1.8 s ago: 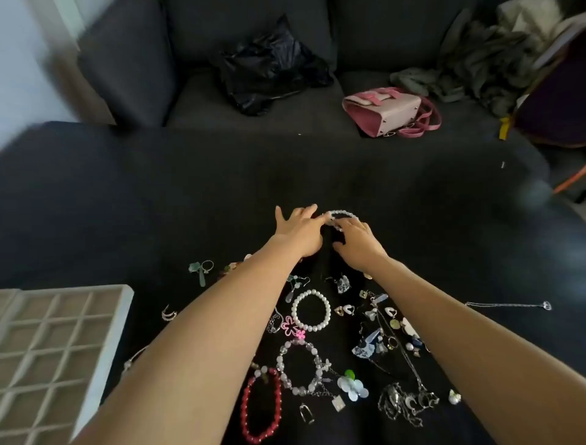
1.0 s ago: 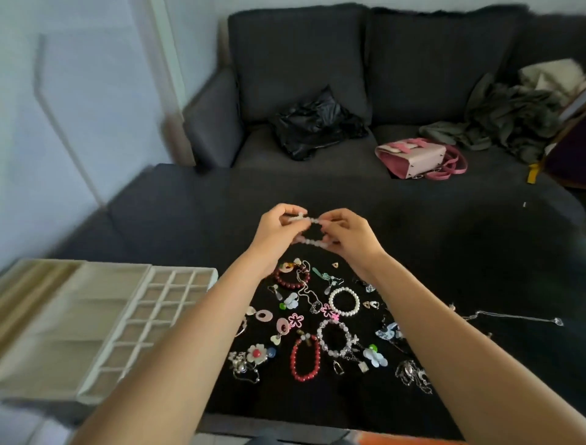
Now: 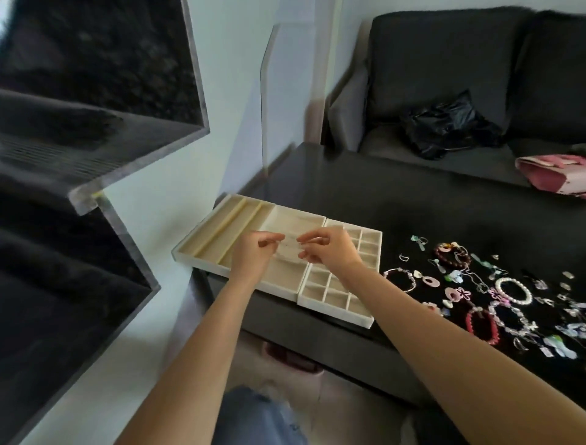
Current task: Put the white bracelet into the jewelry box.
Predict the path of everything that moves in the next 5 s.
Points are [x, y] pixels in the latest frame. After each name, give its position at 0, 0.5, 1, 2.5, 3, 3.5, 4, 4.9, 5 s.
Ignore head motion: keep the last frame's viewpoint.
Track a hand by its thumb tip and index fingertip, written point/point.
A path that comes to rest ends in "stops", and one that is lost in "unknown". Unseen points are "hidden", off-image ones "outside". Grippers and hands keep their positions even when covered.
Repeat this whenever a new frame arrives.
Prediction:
translucent white bead bracelet: [289, 250] [272, 267] [280, 275] [266, 271] [261, 269] [258, 270] [270, 269] stops
thin silver charm bracelet: [399, 280] [399, 280] [399, 280] [399, 280] [399, 280] [399, 280] [399, 280] [402, 258] [397, 256]
left hand: [275, 242]/[284, 235] [247, 261]/[258, 253] [256, 264]/[275, 256] [243, 271]/[264, 266] [239, 274]/[260, 262] [240, 273]/[256, 261] [317, 242]/[325, 231] [395, 244]/[396, 247] [387, 238]/[390, 241]
right hand: [309, 249]/[300, 245] [291, 259]/[284, 261] [294, 255]/[282, 256] [277, 266]/[269, 270] [273, 267]/[263, 264] [272, 268]/[261, 263] [378, 248]/[364, 239] [408, 247]/[408, 251] [404, 243]/[401, 245]

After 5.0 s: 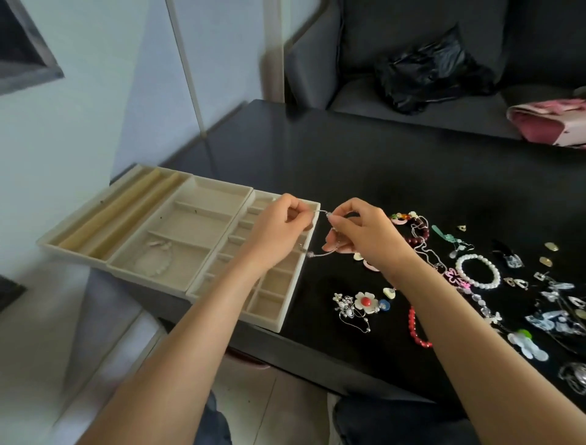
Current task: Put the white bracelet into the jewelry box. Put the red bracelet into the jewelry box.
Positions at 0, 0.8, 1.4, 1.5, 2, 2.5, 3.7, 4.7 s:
thin silver charm bracelet: [319, 234] [173, 241] [179, 261] [179, 264] [181, 271] [182, 268] hidden [181, 268]
red bead bracelet: [418, 328] [418, 328] [418, 328] [418, 328] [418, 328] [418, 328] [418, 328] [426, 318]
pale pink crystal charm bracelet: [482, 306] [482, 306] [482, 306] [482, 306] [482, 306] [482, 306] [482, 306] [451, 302]
left hand: [310, 210]/[312, 214] [158, 231]/[164, 224] [165, 256]/[165, 248] [166, 259]/[164, 252] [152, 254]/[165, 255] [157, 262]/[176, 254] [178, 254]/[191, 237] [433, 292]/[427, 283]
right hand: [330, 216]/[328, 219] [195, 232]/[195, 228] [193, 245]/[189, 240] [192, 246]/[188, 243] [200, 237]/[194, 239] [206, 257]/[189, 254] [242, 248]/[220, 233] [475, 312]/[451, 278]

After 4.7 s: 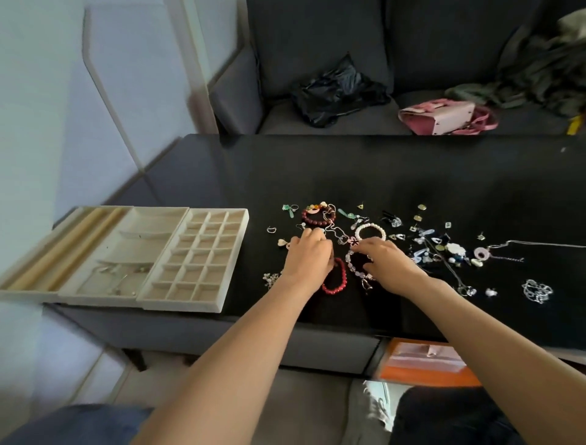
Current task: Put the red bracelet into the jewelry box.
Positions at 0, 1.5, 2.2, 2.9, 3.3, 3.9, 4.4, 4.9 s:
red bead bracelet: [334, 275] [193, 215] [93, 230] [143, 251] [144, 252] [129, 249] [130, 250] [140, 247]
pale pink crystal charm bracelet: [358, 262] [211, 230] [142, 228] [122, 215] [130, 221] [131, 214] [132, 220] [134, 221]
left hand: [335, 255]/[332, 250] [184, 193]/[192, 192] [90, 212]/[81, 203] [119, 243]/[135, 238] [127, 248]/[147, 236] [107, 239]/[124, 239] [105, 253]/[124, 248] [127, 243]/[142, 238]
right hand: [367, 263]/[350, 243] [212, 216]/[213, 226] [148, 222]/[137, 224] [147, 191]/[123, 195] [148, 196]/[121, 200] [144, 191]/[125, 198] [144, 197]/[124, 202] [146, 200]/[126, 204]

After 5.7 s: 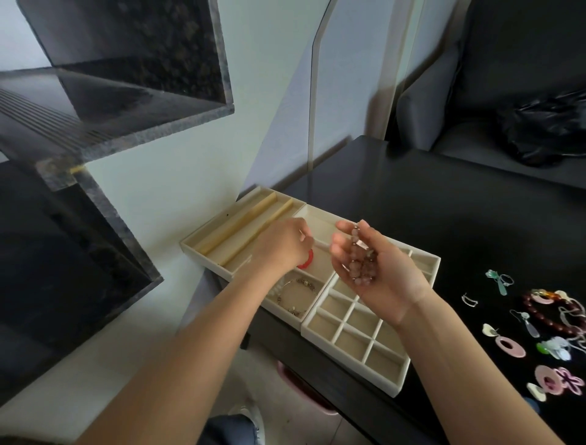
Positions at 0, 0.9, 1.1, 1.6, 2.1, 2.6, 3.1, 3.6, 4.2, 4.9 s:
pale pink crystal charm bracelet: [361, 259] [318, 252] [316, 250] [319, 246] [321, 265] [320, 264] [322, 265] [321, 265] [325, 266] [329, 264]
left hand: [307, 234]/[311, 237] [301, 240]/[303, 234] [297, 235]/[308, 232] [306, 244]/[314, 227] [306, 262]/[318, 256] [297, 266]/[314, 257] [303, 269]/[319, 259] [302, 265]/[315, 252] [312, 271]/[326, 264] [325, 262]/[326, 254]
right hand: [356, 221]/[334, 223] [331, 235]/[323, 248] [330, 238]/[323, 243] [332, 243]/[319, 237] [328, 254]/[319, 250] [346, 264]/[325, 255] [350, 263]/[327, 252] [352, 261]/[328, 253] [361, 262]/[335, 250] [352, 266]/[328, 254]

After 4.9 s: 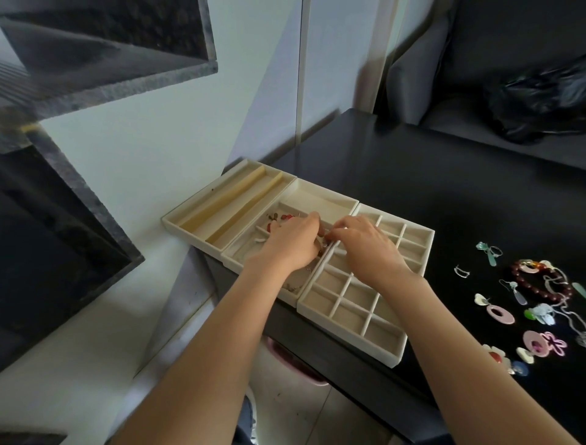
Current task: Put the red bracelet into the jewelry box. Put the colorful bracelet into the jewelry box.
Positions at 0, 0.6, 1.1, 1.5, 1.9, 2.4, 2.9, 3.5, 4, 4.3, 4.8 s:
dark bracelet with colorful beads: [541, 280] [541, 280] [541, 280] [541, 280] [521, 276] [531, 273] [521, 241] [380, 211] [305, 188] [307, 202] [303, 201]
left hand: [319, 237]/[320, 229] [296, 236]/[312, 230] [313, 235]/[322, 223] [432, 249]/[447, 232] [525, 265]/[526, 256] [543, 247]/[545, 263] [566, 215]/[583, 232] [377, 221]/[402, 202] [268, 212]/[273, 191] [267, 213]/[271, 197] [274, 230]/[278, 196]
right hand: [348, 241]/[322, 228] [349, 242]/[320, 227] [372, 244]/[344, 216] [510, 284]/[494, 253] [575, 279]/[573, 277] [572, 290]/[582, 284] [569, 278]/[555, 247] [412, 201]/[408, 201] [313, 173]/[311, 172] [313, 194]/[313, 191] [318, 204]/[307, 198]

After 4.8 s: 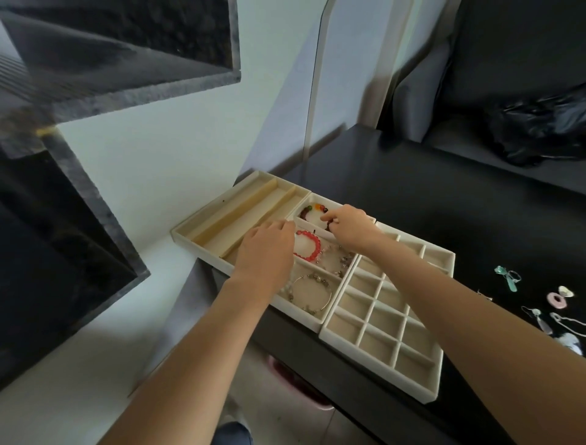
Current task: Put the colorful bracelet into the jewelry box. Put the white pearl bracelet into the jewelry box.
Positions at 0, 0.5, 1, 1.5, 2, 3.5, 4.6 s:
white pearl bracelet: hidden hidden hidden hidden outside [365, 237] [346, 228]
left hand: [292, 247]/[297, 212] [291, 244]/[297, 212] [301, 231]/[305, 204] [523, 272]/[539, 248] outside [307, 240]/[308, 221] [298, 238]/[293, 227]
right hand: [336, 221]/[322, 214] [340, 225]/[330, 230] [346, 232]/[335, 221] outside/[580, 270] outside [399, 229]/[378, 223] [362, 233]/[348, 235]

